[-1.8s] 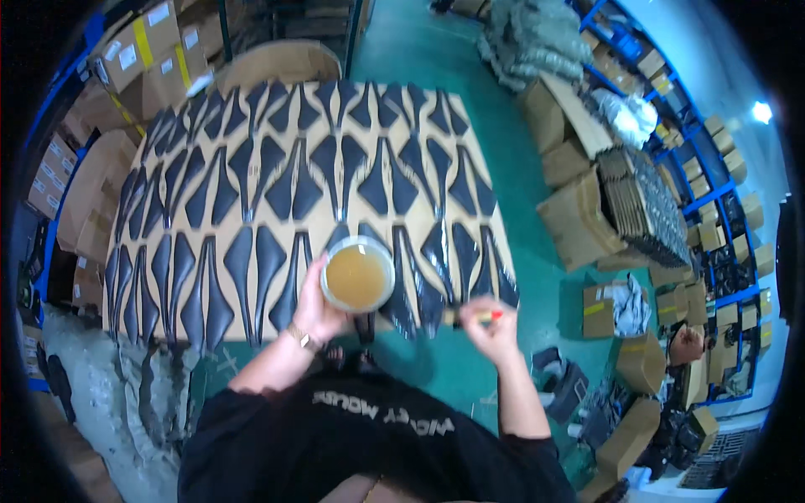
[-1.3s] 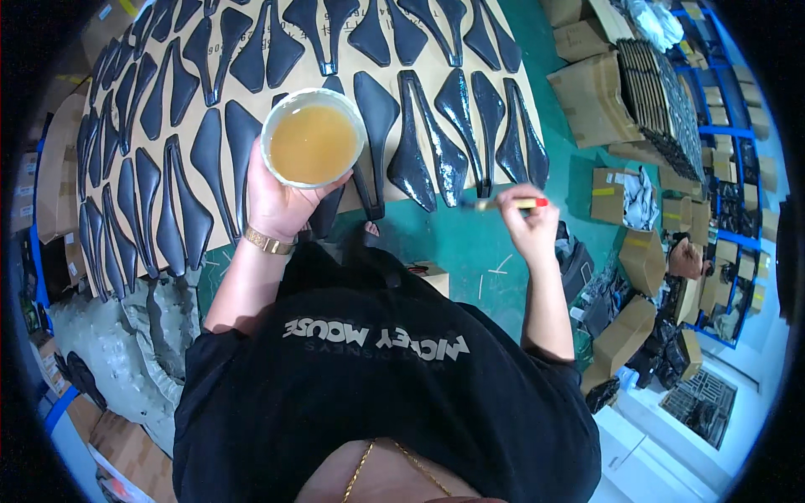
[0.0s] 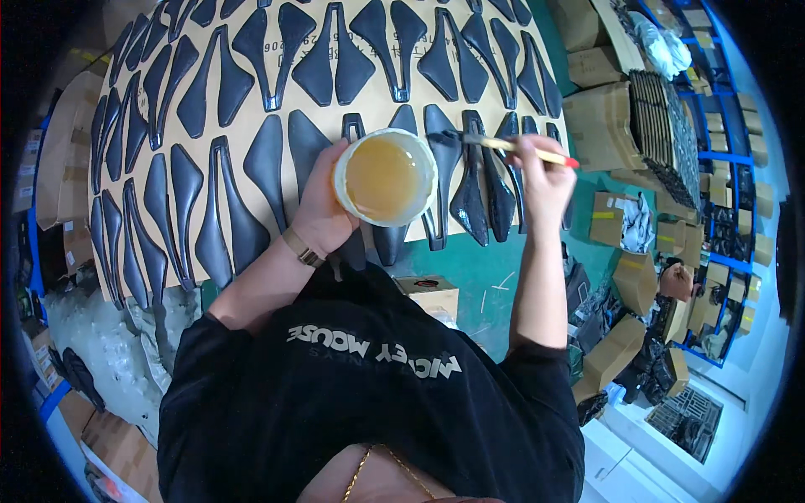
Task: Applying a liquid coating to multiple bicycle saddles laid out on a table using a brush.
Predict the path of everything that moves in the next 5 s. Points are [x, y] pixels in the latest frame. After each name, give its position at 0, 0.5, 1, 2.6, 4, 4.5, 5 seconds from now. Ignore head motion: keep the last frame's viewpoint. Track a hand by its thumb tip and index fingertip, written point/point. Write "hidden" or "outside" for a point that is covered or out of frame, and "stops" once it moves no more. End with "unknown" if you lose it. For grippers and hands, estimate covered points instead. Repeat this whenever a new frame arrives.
plastic cup of amber liquid: [385, 177] [365, 178] [347, 175] [375, 185] [340, 187] [331, 192] [328, 190]
wooden paintbrush with red tip: [506, 146] [471, 131] [496, 176] [523, 251] [454, 122] [456, 179] [465, 208]
left hand: [338, 143]/[370, 141] [310, 156]/[352, 144] [297, 155]/[337, 138] [330, 145]/[366, 151] [290, 160]/[328, 152] [284, 168]/[319, 155] [281, 171]/[319, 155]
right hand: [522, 140]/[517, 140] [468, 133]/[471, 129] [499, 159]/[497, 157] [530, 257]/[531, 251] [450, 130]/[452, 125] [453, 165]/[453, 163] [471, 211]/[466, 205]

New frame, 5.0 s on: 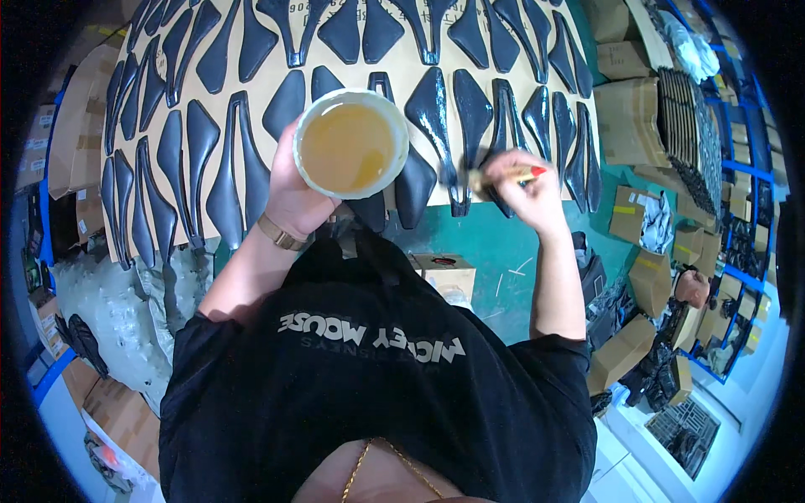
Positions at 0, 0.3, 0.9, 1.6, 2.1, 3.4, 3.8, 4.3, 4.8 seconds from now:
plastic cup of amber liquid: [351, 145] [345, 142] [367, 163] [295, 169] [292, 173] [284, 164] stops
wooden paintbrush with red tip: [494, 176] [506, 226] [407, 186] [431, 157] [427, 196] [437, 80] [417, 94] [437, 60] [401, 66]
left hand: [303, 122]/[344, 108] [298, 120]/[346, 109] [314, 124]/[353, 126] [255, 133]/[286, 132] [252, 137]/[276, 134] [239, 139]/[271, 125] [239, 138]/[266, 123] [238, 140]/[268, 127] [239, 141]/[271, 128]
right hand: [501, 179]/[495, 173] [506, 226]/[504, 220] [408, 192]/[416, 172] [441, 160]/[444, 157] [419, 181]/[422, 180] [429, 74]/[432, 73] [414, 88]/[415, 87] [427, 56]/[429, 55] [407, 65]/[408, 56]

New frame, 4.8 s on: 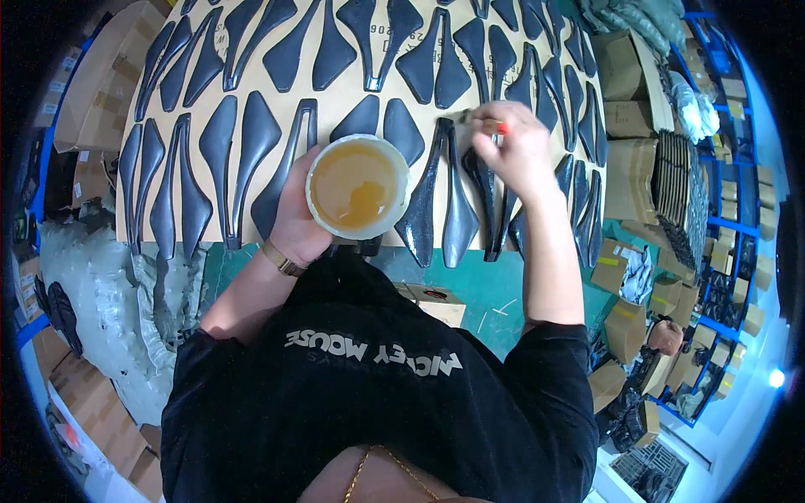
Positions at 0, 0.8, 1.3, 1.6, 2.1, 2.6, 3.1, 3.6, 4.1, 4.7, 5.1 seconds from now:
plastic cup of amber liquid: [357, 187] [355, 192] [354, 199] [363, 197] [419, 211] [412, 210] [393, 206] [383, 200] [372, 195] [344, 189] [320, 190]
wooden paintbrush with red tip: [479, 123] [488, 134] [489, 138] [507, 203] [524, 270] [555, 259] [491, 225] [505, 277] [524, 288] [488, 181] [450, 168]
left hand: [310, 151]/[348, 148] [307, 159]/[345, 154] [306, 169]/[341, 161] [320, 172]/[355, 165] [380, 163]/[419, 177] [380, 158]/[419, 173] [361, 154]/[396, 170] [351, 149]/[387, 164] [336, 150]/[375, 159] [303, 144]/[348, 155] [281, 145]/[314, 150]
right hand: [485, 124]/[486, 116] [481, 128]/[485, 123] [488, 131]/[491, 129] [509, 196]/[508, 194] [528, 267]/[533, 258] [584, 257]/[574, 253] [495, 236]/[498, 236] [510, 264]/[510, 266] [549, 292]/[547, 287] [531, 174]/[515, 170] [453, 147]/[456, 149]

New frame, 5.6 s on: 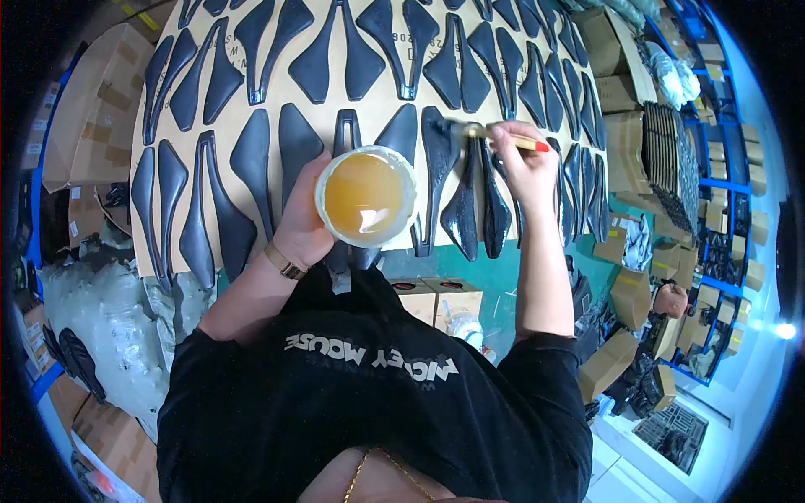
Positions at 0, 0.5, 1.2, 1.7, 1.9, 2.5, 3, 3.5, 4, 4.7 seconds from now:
plastic cup of amber liquid: [366, 196] [362, 193] [360, 198] [382, 205] [383, 203] [353, 209] [336, 206] [331, 211] [328, 215] [326, 223]
wooden paintbrush with red tip: [494, 135] [478, 229] [466, 272] [461, 252] [487, 218] [471, 132] [432, 154] [456, 170] [470, 239] [477, 278]
left hand: [321, 157]/[357, 158] [318, 155]/[353, 156] [315, 159]/[353, 163] [334, 164]/[379, 170] [332, 160]/[378, 167] [306, 170]/[344, 168] [278, 177]/[320, 168] [278, 183]/[318, 171] [280, 181]/[314, 174] [281, 182]/[318, 183]
right hand: [494, 137]/[493, 137] [485, 219]/[481, 218] [460, 276]/[464, 272] [460, 258]/[470, 247] [519, 212]/[516, 205] [466, 123]/[465, 125] [431, 153]/[432, 150] [460, 178]/[456, 178] [467, 244]/[467, 244] [485, 274]/[485, 273]

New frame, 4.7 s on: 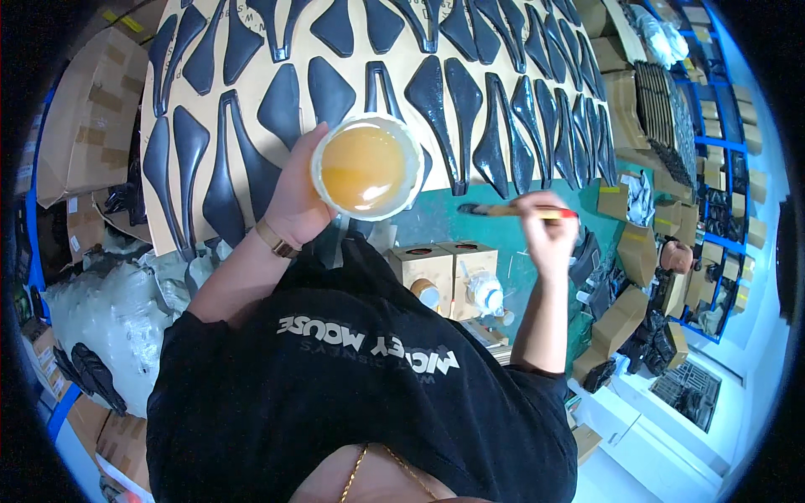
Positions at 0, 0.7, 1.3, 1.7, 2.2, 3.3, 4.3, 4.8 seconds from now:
plastic cup of amber liquid: [367, 166] [382, 179] [338, 188] [330, 179] [325, 170] [316, 166] [305, 173] [338, 185]
wooden paintbrush with red tip: [517, 211] [478, 182] [474, 161] [477, 167] [448, 81] [419, 43] [439, 145] [416, 214]
left hand: [319, 128]/[356, 128] [328, 140]/[370, 142] [284, 149]/[324, 145] [279, 146]/[314, 141] [269, 140]/[303, 133] [255, 148]/[286, 132] [252, 157]/[284, 142] [282, 153]/[333, 150]
right hand: [524, 206]/[524, 206] [535, 164]/[516, 165] [461, 155]/[465, 155] [475, 173]/[476, 172] [439, 78]/[443, 76] [412, 40]/[412, 34] [429, 142]/[430, 143] [420, 212]/[424, 201]

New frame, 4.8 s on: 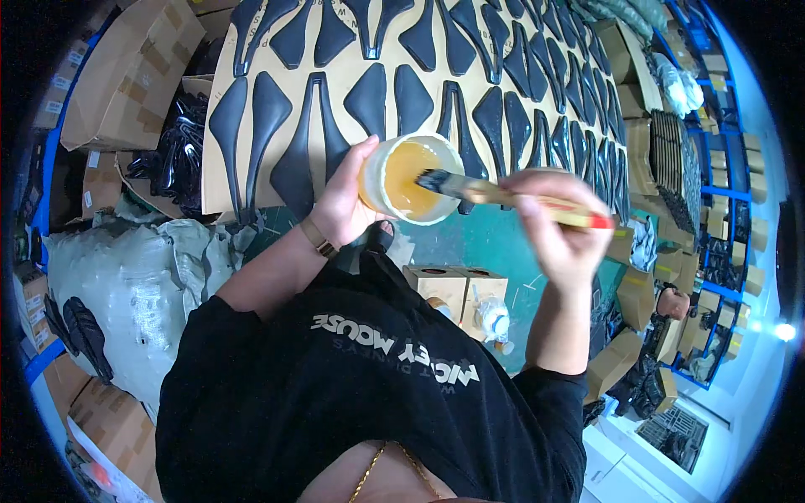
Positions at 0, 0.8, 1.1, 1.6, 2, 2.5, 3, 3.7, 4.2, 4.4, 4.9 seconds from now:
plastic cup of amber liquid: [413, 179] [381, 187] [365, 186] [357, 181] [360, 178] [377, 162] [344, 154] [331, 145] [325, 144] [325, 145] [333, 148]
wooden paintbrush with red tip: [513, 200] [504, 171] [485, 189] [490, 229] [522, 213] [469, 155] [453, 112] [465, 137] [457, 117] [449, 198] [424, 237]
left hand: [368, 139]/[412, 147] [340, 143]/[374, 148] [321, 146]/[357, 144] [314, 147]/[349, 145] [312, 142]/[360, 146] [326, 133]/[368, 131] [296, 128]/[328, 120] [275, 127]/[312, 113] [278, 126]/[315, 113] [276, 124]/[312, 113] [284, 119]/[321, 117]
right hand: [517, 198]/[520, 191] [498, 163]/[497, 163] [480, 182]/[482, 182] [493, 216]/[493, 217] [537, 207]/[533, 207] [507, 138]/[502, 137] [451, 92]/[452, 96] [463, 125]/[463, 125] [455, 123]/[456, 122] [450, 184]/[448, 183] [428, 227]/[435, 224]

